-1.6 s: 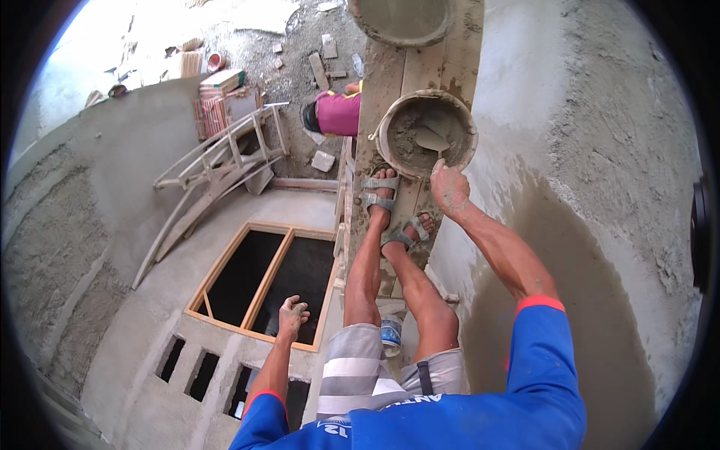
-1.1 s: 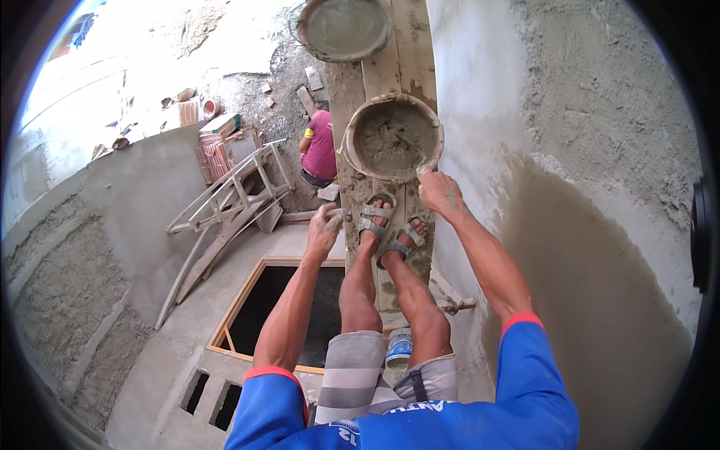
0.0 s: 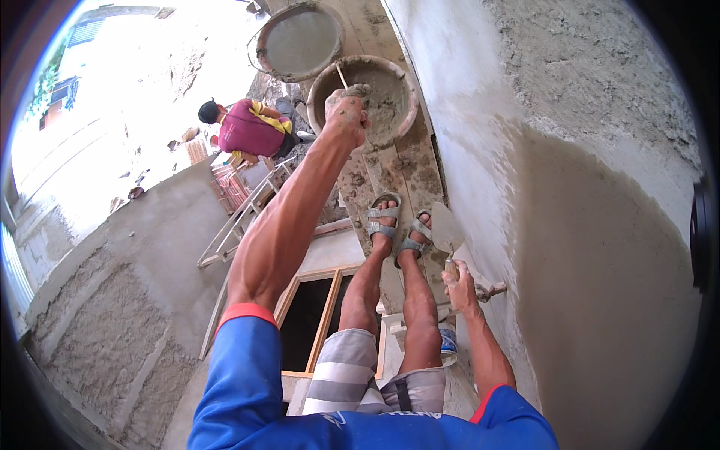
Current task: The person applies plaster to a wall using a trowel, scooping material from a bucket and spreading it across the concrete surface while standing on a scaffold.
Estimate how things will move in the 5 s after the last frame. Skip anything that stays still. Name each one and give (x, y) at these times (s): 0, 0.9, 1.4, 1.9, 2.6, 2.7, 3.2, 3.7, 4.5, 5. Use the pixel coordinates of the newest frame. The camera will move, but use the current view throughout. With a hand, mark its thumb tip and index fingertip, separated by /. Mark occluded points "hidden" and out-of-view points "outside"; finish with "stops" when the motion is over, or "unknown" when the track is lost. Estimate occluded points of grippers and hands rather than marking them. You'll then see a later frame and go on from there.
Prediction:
trowel with wooden handle: (449, 244) (374, 177) (364, 189) (379, 205) (374, 209) (371, 204) (385, 98) (402, 106) (435, 116) (452, 137)
bucket of watery cement slurry: (300, 42) (300, 42) (300, 42) (300, 42) (300, 42) (300, 42) (300, 42) (300, 42) (297, 36) outside
left hand: (356, 97)/(357, 94) (325, 199)/(316, 201) (344, 195)/(339, 185) (332, 225)/(340, 220) (354, 214)/(355, 202) (347, 216)/(345, 203) (328, 204)/(322, 193) (291, 112)/(280, 117) (276, 26)/(278, 39) outside
right hand: (444, 273)/(451, 262) (381, 202)/(386, 188) (375, 211)/(378, 198) (392, 224)/(395, 211) (388, 229)/(391, 216) (385, 230)/(387, 215) (388, 143)/(398, 122) (408, 146)/(415, 121) (425, 154)/(436, 144) (437, 173)/(446, 161)

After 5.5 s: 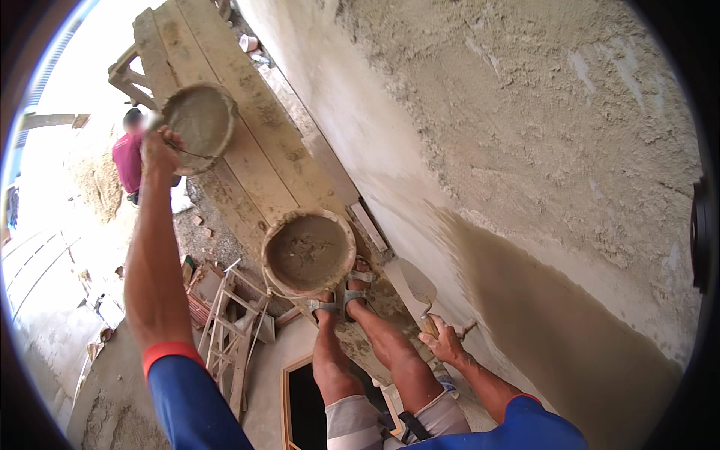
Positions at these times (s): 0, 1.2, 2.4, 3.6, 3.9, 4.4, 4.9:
trowel with wooden handle: (423, 297) (327, 249) stops
left hand: (153, 127)/(158, 127) (284, 275)/(287, 275) (283, 388)/(280, 383) (320, 391)/(322, 379) (352, 383)/(343, 375) (322, 426)/(309, 418) (309, 444)/(294, 429)
right hand: (418, 337)/(424, 316) (332, 275)/(336, 268) (377, 312)/(379, 290) (410, 433)/(409, 427) (389, 413)/(386, 410) (418, 392)/(412, 386) (411, 393)/(416, 395)

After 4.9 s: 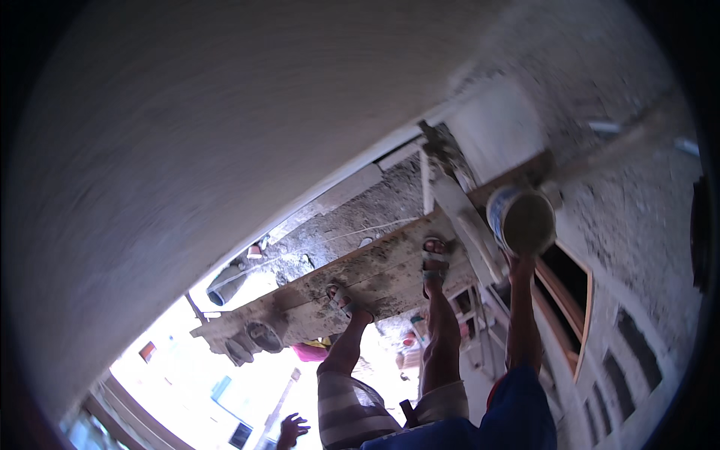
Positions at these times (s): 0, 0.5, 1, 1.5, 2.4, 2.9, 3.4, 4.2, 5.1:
white and blue plastic pail: (523, 220) (452, 241) (423, 262) (455, 264) (443, 289) (296, 336) (257, 343) (253, 356) (260, 352)
left hand: (298, 419)/(298, 413) (318, 395)/(323, 390) (257, 370)/(205, 364) unknown
right hand: (508, 253)/(520, 246) (483, 253)/(483, 252) (454, 269)/(462, 250) (479, 276)/(481, 261) (477, 296)/(484, 272) (333, 333)/(324, 304) (262, 336)/(260, 323) (255, 350)/(255, 339) (260, 348)/(261, 336)

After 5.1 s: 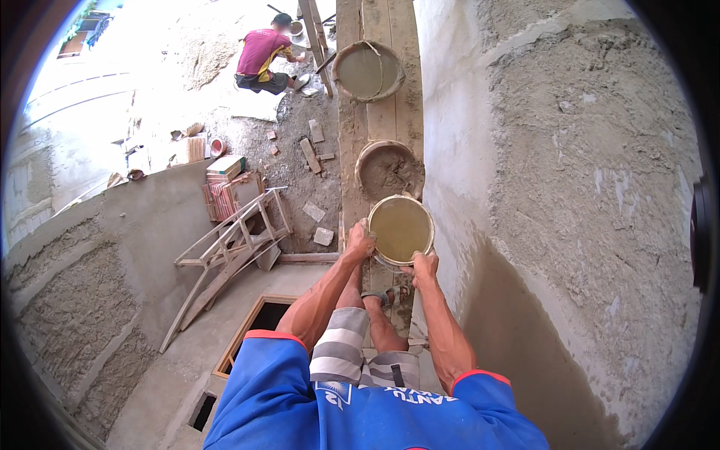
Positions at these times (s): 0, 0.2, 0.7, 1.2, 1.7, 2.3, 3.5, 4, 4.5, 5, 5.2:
white and blue plastic pail: (401, 231) (402, 229) (398, 233) (404, 252) (404, 241) (401, 230) (399, 242) (416, 295) (408, 328) (384, 343) (378, 338)
left hand: (375, 233)/(373, 227) (375, 232)/(373, 225) (373, 237)/(370, 226) (381, 261)/(378, 244) (377, 247)/(375, 230) (374, 234)/(373, 221) (375, 244)/(376, 229) (410, 303)/(423, 286) (401, 333)/(417, 324) (392, 254)/(403, 244) (344, 243)/(347, 230)
right hand: (414, 255)/(419, 245) (415, 255)/(419, 245) (413, 258)/(415, 252) (414, 278)/(417, 268) (417, 269)/(422, 258) (415, 258)/(417, 250) (407, 269)/(408, 263) (409, 320)/(408, 319) (420, 345)/(424, 329) (398, 355)/(398, 340) (391, 349)/(388, 335)

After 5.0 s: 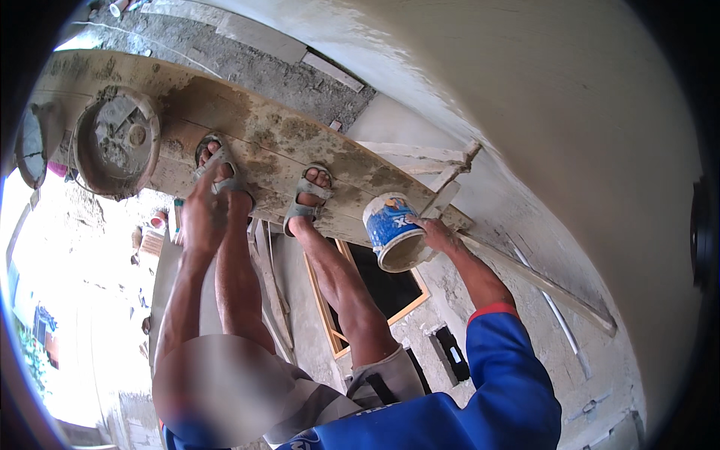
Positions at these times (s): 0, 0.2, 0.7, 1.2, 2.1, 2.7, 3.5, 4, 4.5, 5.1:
trowel with wooden handle: (132, 129) (132, 129) (132, 129) (130, 124) (154, 164) (109, 105) (126, 164) (114, 118) (122, 148) (90, 131)
white and blue plastic pail: (397, 232) (388, 229) (374, 231) stops
left hand: (221, 191)/(215, 161) (187, 247)/(178, 228) (165, 217)/(158, 212) (150, 170)/(149, 169) (171, 204)/(166, 203) (130, 171)/(136, 170) (132, 172)/(138, 170) (128, 175)/(133, 174) stops
right hand: (426, 232)/(407, 216) (413, 229)/(394, 217) (367, 207)/(353, 179) (154, 136)/(150, 121) (165, 152)/(179, 133) (129, 106)/(133, 100) (139, 169)/(142, 160) (138, 117)/(131, 110) (152, 147)/(145, 138) (105, 126)/(109, 116)

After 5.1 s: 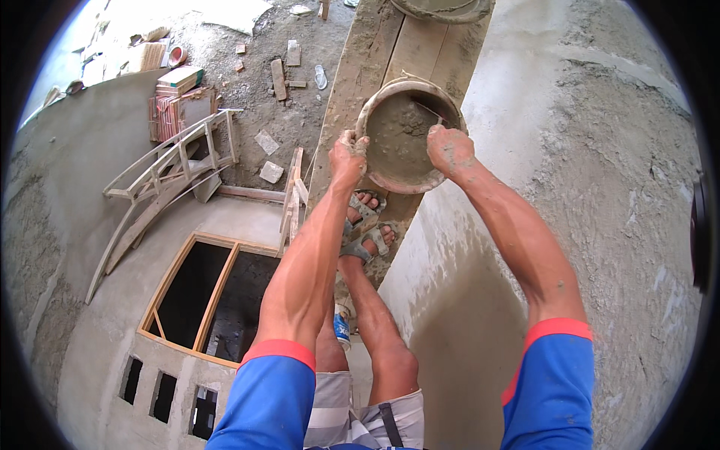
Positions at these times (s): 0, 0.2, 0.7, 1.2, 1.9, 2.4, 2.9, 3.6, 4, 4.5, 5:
trowel with wooden handle: (436, 117) (444, 124) (423, 178) (406, 168) (415, 143) (435, 116) (440, 145) (405, 157) (419, 147) (434, 143) (431, 135)
right hand: (440, 146)/(441, 142) (450, 154)/(449, 155) (417, 195)/(414, 183) (408, 187)/(402, 172) (406, 182)/(410, 171) (432, 156)/(431, 149) (441, 181)/(437, 180) (403, 175)/(399, 162) (412, 180)/(420, 167) (442, 186)/(443, 166) (445, 165)/(446, 166)

